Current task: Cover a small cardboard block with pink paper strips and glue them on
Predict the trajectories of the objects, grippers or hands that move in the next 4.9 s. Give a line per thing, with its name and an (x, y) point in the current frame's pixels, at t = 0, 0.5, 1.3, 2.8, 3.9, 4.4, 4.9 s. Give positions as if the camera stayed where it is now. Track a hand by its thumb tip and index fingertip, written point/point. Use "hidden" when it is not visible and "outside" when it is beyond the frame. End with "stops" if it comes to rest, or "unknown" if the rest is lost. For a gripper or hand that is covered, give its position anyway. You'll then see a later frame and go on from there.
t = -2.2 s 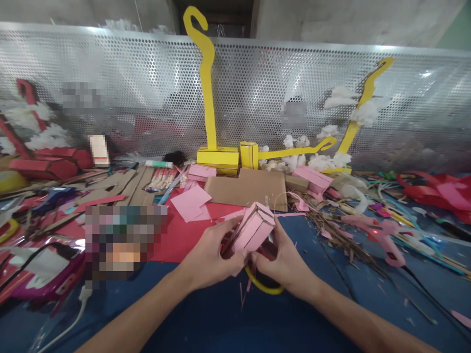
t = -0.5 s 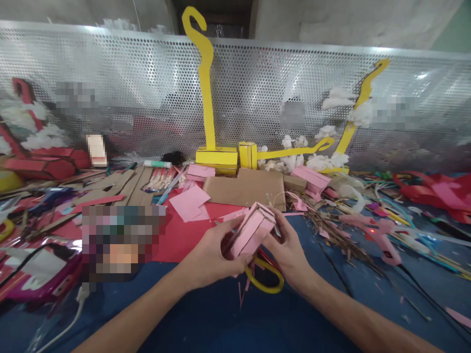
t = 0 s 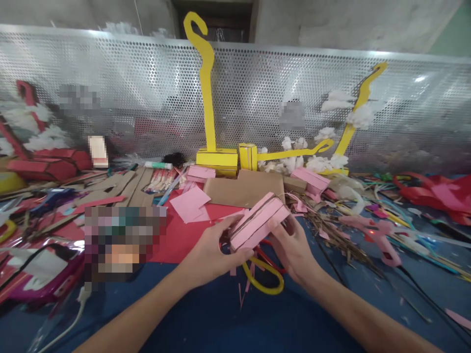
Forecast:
cardboard block covered in pink paper: (258, 223) (262, 221) (261, 226) (250, 230) (247, 224) stops
slim metal craft knife: hidden hidden (278, 193) (269, 212) (264, 216) stops
left hand: (252, 251)/(247, 215) (253, 252)/(247, 214) (249, 253)/(248, 210) (249, 250)/(245, 205) (240, 228)/(240, 217) (237, 220)/(238, 219) (235, 218)/(235, 217)
right hand: (269, 218)/(267, 205) (257, 237)/(258, 220) (250, 247)/(257, 210) (245, 254)/(252, 212) (248, 240)/(250, 211) stops

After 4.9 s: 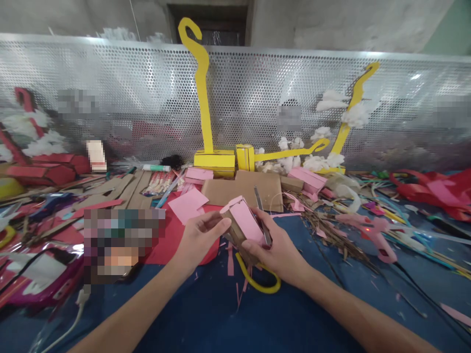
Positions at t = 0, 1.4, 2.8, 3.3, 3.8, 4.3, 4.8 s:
cardboard block covered in pink paper: (244, 225) (242, 220) (245, 218) (256, 213) stops
slim metal craft knife: (263, 217) (265, 214) (269, 224) (273, 223) stops
left hand: (231, 219)/(232, 217) (248, 249)/(245, 222) (249, 247)/(248, 222) (230, 224)/(231, 221) (235, 232)/(233, 235) (232, 231)/(234, 235) (231, 220)/(230, 217)
right hand: (244, 242)/(249, 210) (253, 230)/(251, 208) (256, 223)/(253, 205) (255, 225)/(258, 208) (251, 232)/(257, 205) stops

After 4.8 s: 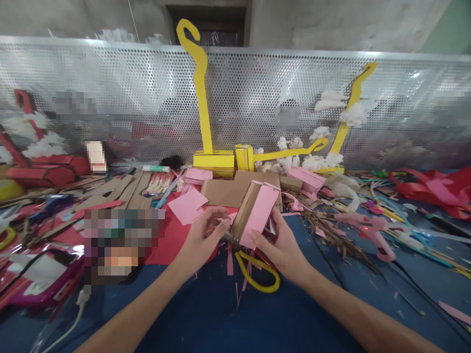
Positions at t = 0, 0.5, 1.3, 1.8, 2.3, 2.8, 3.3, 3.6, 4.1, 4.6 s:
cardboard block covered in pink paper: (254, 215) (252, 245) (217, 210) (226, 216) (224, 217) (224, 217) (226, 219) (226, 221) stops
slim metal craft knife: (272, 225) (270, 218) (267, 208) (259, 224) (258, 227) (260, 224) (263, 226) (261, 228) (260, 230) (259, 232)
left hand: (231, 220)/(230, 217) (243, 240)/(244, 217) (208, 204)/(216, 200) (217, 210)/(234, 213) (217, 210)/(233, 218) (218, 210)/(233, 214) (219, 211)/(229, 209) (221, 213)/(231, 211) (221, 209)/(232, 219) (223, 212)/(228, 214)
right hand: (252, 230)/(256, 202) (261, 222)/(250, 209) (282, 202)/(269, 205) (268, 220)/(264, 225) (266, 224)/(262, 227) (269, 221)/(264, 224) (269, 222)/(264, 226) (270, 222)/(264, 226) (268, 225)/(263, 230) (265, 226)/(261, 235)

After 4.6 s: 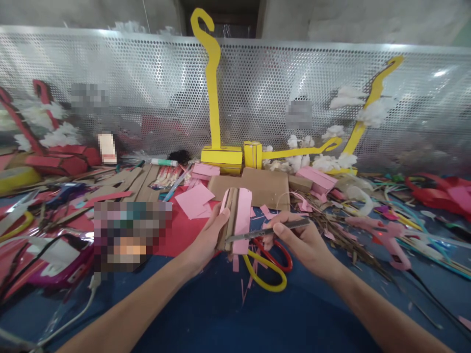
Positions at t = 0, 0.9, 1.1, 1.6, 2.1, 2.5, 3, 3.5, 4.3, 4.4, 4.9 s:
cardboard block covered in pink paper: (235, 221) (225, 210) (224, 208) (235, 215) (236, 219) (236, 219) (236, 220) (237, 219) (235, 219) (236, 219) (241, 223)
slim metal craft knife: (268, 230) (270, 230) (266, 240) (289, 219) (283, 226) (279, 224) (273, 226) (276, 226) (275, 225) (276, 225) (284, 223)
right hand: (275, 225)/(270, 233) (279, 225)/(272, 233) (274, 227)/(271, 243) (275, 227)/(265, 221) (257, 248)/(253, 247) (258, 246)/(253, 248) (266, 249)/(262, 253) (272, 253)/(270, 254) (263, 247)/(261, 255) (264, 247)/(262, 253) (262, 239)/(257, 237)

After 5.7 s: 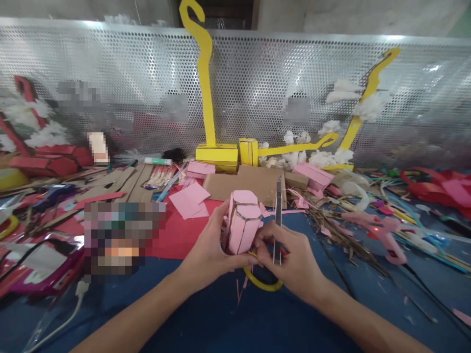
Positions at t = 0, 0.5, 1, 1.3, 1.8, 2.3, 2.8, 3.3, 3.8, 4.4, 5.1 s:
cardboard block covered in pink paper: (244, 223) (245, 226) (239, 228) (236, 219) (236, 223) (233, 225) stops
slim metal craft knife: (278, 221) (277, 221) (284, 222) (297, 203) (282, 217) (277, 223) (278, 224) (273, 225) (275, 225) (273, 227) (275, 223)
left hand: (258, 260)/(236, 202) (251, 248)/(240, 208) (245, 234)/(242, 209) (230, 216)/(238, 209) (225, 211)/(251, 222) (223, 209)/(246, 230) (222, 211)/(239, 231) stops
right hand: (261, 245)/(259, 249) (262, 240)/(262, 246) (276, 227)/(261, 218) (335, 193)/(288, 189) (288, 210)/(275, 213) (281, 218)/(271, 222) (282, 219)/(272, 224) (275, 221)/(266, 225) (277, 220)/(269, 226) (275, 223)/(266, 227) (278, 220)/(269, 222)

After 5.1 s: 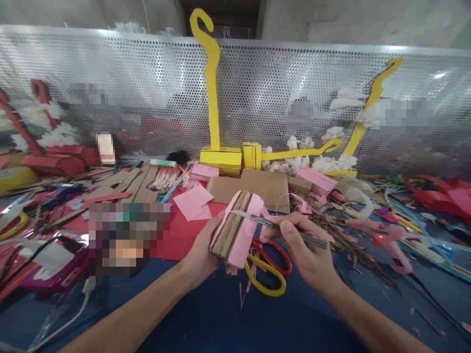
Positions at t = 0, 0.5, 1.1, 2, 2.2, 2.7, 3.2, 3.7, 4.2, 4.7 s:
left hand: (227, 212)/(243, 235) (228, 213)/(246, 237) (222, 212)/(237, 233) (230, 214)/(250, 219) (229, 214)/(252, 219) (230, 216)/(249, 214) (231, 215)/(249, 211) (235, 217)/(249, 207) (228, 215)/(245, 211) (233, 215)/(243, 202)
right hand: (283, 224)/(274, 226) (277, 229)/(268, 232) (281, 229)/(272, 231) (281, 221)/(276, 220) (281, 221)/(279, 227) (283, 219)/(284, 230) (285, 217)/(286, 226) (283, 216)/(285, 226) (287, 214)/(287, 220) (284, 219)/(284, 229)

